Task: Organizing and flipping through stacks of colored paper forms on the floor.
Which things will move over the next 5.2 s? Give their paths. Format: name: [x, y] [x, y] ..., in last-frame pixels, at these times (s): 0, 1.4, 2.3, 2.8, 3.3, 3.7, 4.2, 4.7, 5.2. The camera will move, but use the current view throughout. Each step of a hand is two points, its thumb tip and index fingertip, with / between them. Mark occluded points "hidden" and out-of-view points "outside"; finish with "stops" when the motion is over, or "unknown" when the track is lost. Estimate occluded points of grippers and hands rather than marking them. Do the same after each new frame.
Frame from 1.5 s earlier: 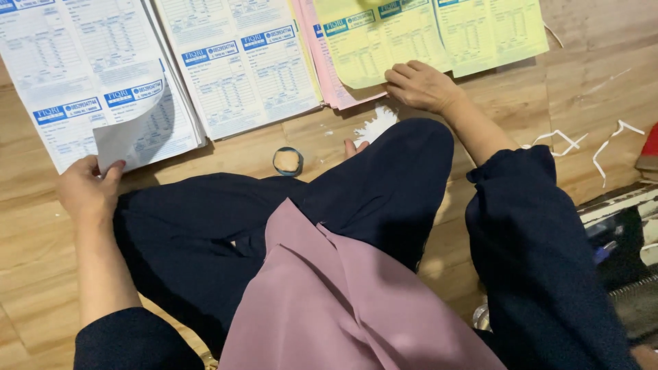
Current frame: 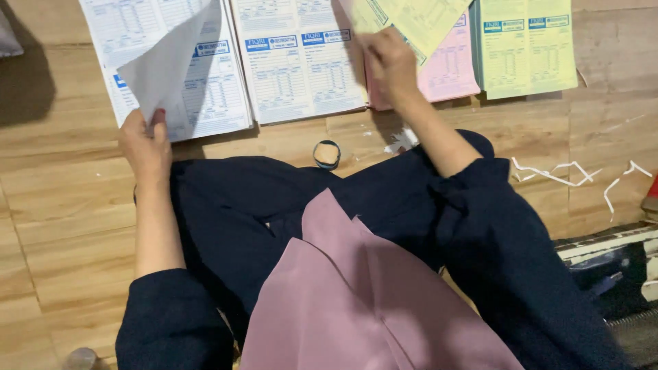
white printed form sheet: [162, 49] [293, 52] [300, 50] [300, 46] [300, 46] [300, 46] [300, 46] hidden hidden
yellow printed form sheet: [413, 21] [362, 62] hidden hidden hidden hidden hidden hidden hidden
pink printed form sheet: [350, 12] hidden [247, 65] [247, 65] [247, 65] [247, 65] [247, 65] hidden hidden
white printed form sheet: [200, 92] [200, 92] [200, 92] [200, 92] [200, 92] [171, 44] [161, 55] [152, 45] [159, 38]
yellow printed form sheet: [527, 43] [530, 60] [545, 42] [436, 44] [432, 42] [429, 32] [416, 18] [312, 36] [298, 44]
pink printed form sheet: [442, 67] [442, 67] [442, 67] [442, 67] [392, 95] [402, 79] [390, 44] hidden hidden
left hand: [159, 115]/[158, 114] [334, 121]/[322, 82] [352, 111]/[353, 86] [313, 114]/[308, 87] [200, 155]/[188, 105] [181, 132]/[178, 133] [183, 126]/[171, 131] [168, 120]/[166, 120] [180, 120]/[186, 84]
right hand: [370, 50]/[365, 36] [515, 111]/[537, 79] [530, 48]/[533, 37] [428, 100]/[436, 99] [438, 93]/[435, 95] [448, 79]/[447, 79] [423, 67]/[416, 58] [296, 94]/[293, 91] [314, 119]/[295, 92]

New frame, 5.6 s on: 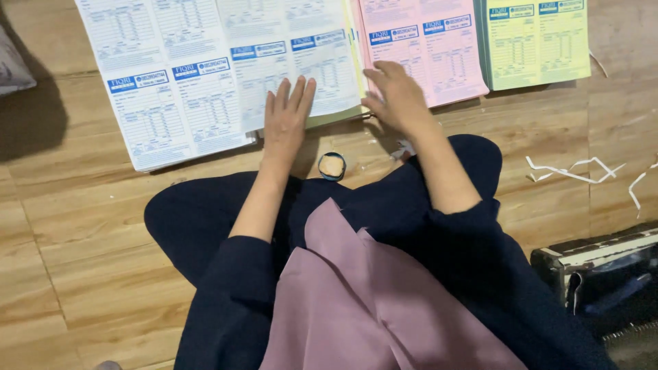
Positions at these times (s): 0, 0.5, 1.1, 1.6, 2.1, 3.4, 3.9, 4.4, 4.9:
white printed form sheet: [288, 57] [306, 56] stops
yellow printed form sheet: [537, 39] [537, 39] [550, 55] [548, 47] [548, 49] [542, 49] [541, 52] [542, 51] [531, 52]
left hand: [289, 108]/[309, 84] [321, 119]/[324, 95] [242, 140]/[217, 108] [231, 151]/[200, 112] [192, 157]/[194, 133] [199, 155]/[175, 152] [186, 146]/[187, 146] [185, 151]/[173, 161] [187, 145]/[185, 142]
right hand: [364, 99]/[364, 72] [524, 110]/[547, 68] [545, 80]/[534, 76] [542, 72]/[546, 75] [529, 86]/[530, 74] [516, 79]/[543, 73] [537, 82]/[535, 88] [539, 88]/[552, 95] [540, 21]/[521, 14]

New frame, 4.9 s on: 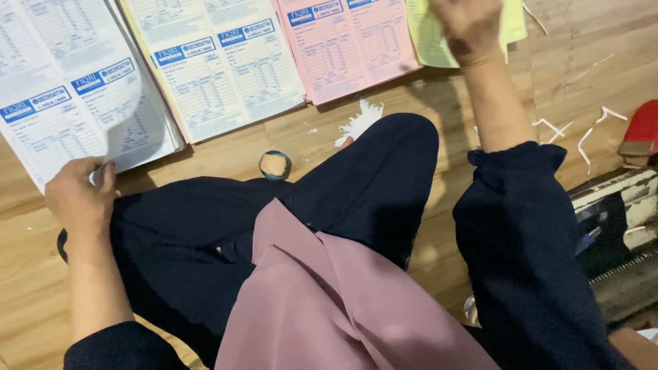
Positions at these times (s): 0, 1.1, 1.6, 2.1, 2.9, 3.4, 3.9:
white printed form sheet: [72, 86] [69, 92] [43, 86] [85, 62] [215, 56] [211, 44] [197, 27]
yellow printed form sheet: [447, 29] [363, 18] [229, 38] [237, 54] [272, 6] [272, 6] hidden
pink printed form sheet: [347, 43] [342, 59] [290, 82] hidden hidden hidden hidden
yellow printed form sheet: [499, 36] [464, 7] stops
left hand: [106, 165]/[103, 162] [112, 167]/[109, 164] [76, 159]/[77, 146] [154, 106]/[159, 84] [243, 138]/[237, 104] [228, 140]/[202, 98] [226, 134]/[195, 84]
right hand: outside [381, 65]/[386, 59] [213, 85]/[198, 88] [221, 131]/[213, 120] [293, 125]/[282, 91] [255, 51]/[273, 14] unknown

